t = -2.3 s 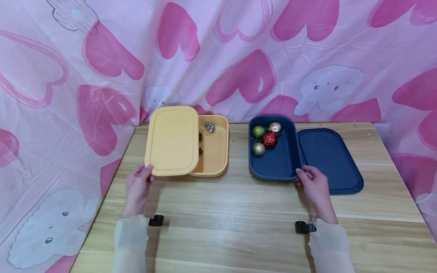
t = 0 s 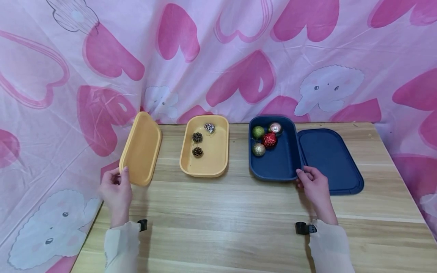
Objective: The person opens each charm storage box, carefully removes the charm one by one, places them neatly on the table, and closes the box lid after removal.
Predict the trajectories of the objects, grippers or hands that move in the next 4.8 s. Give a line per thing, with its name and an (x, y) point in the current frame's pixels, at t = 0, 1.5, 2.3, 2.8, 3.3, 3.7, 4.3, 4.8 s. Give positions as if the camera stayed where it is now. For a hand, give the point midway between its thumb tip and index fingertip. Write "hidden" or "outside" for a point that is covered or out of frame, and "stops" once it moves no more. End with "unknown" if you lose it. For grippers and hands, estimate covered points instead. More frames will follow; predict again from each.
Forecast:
yellow box lid: (141, 149) (159, 146) (160, 147) (161, 150) stops
left hand: (122, 169) (151, 171) (164, 175) (168, 177) (170, 177) (170, 177) (173, 177) (174, 178)

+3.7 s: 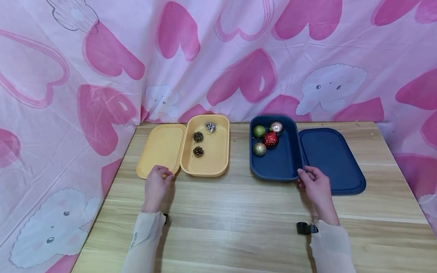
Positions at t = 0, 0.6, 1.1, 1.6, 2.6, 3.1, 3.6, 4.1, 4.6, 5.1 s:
left hand: (171, 176) (173, 177) (174, 177) (175, 177) (180, 156) stops
right hand: (304, 168) (304, 168) (304, 168) (304, 168) (304, 168) (304, 168) (303, 165) (299, 161) (282, 155) (265, 152)

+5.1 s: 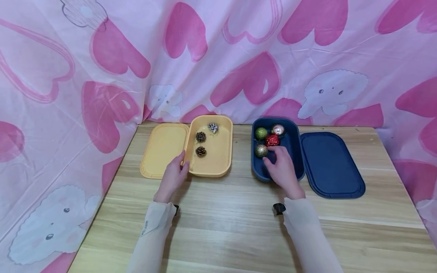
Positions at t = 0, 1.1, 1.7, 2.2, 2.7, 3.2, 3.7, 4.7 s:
gold ball ornament: (262, 152) (261, 155) (261, 159) (262, 160) (262, 161) (262, 160) (265, 158) (271, 152)
right hand: (267, 153) (260, 156) (261, 158) (262, 161) (263, 162) (263, 161) (265, 158) (271, 150)

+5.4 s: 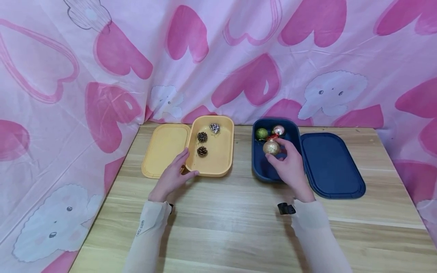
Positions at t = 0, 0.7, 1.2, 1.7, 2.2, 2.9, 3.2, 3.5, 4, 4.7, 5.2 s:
gold ball ornament: (271, 149) (267, 151) (259, 157) (249, 162) (241, 169) (229, 180) (225, 184) (223, 185) (220, 189) (214, 196) (213, 198)
right hand: (273, 147) (269, 149) (259, 156) (250, 163) (240, 170) (228, 182) (225, 185) (223, 186) (220, 190) (213, 197) (212, 198)

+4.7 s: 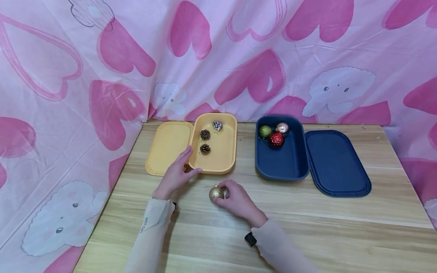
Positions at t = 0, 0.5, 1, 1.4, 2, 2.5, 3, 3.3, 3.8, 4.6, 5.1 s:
right hand: (216, 195) (215, 196) (214, 194) (214, 193) (215, 191) (215, 191) (216, 190) (217, 189) (220, 186) (230, 173) (249, 158)

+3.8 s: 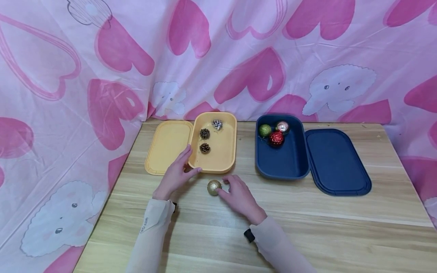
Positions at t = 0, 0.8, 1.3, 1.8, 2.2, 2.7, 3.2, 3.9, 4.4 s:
red ball ornament: (277, 139) (277, 139) (277, 139) (277, 139) (277, 139) (275, 139) (273, 143) (269, 147) (266, 150)
right hand: (220, 186) (230, 173) (249, 157) (274, 144) (278, 143) (276, 140) (276, 141) (272, 147) (266, 148)

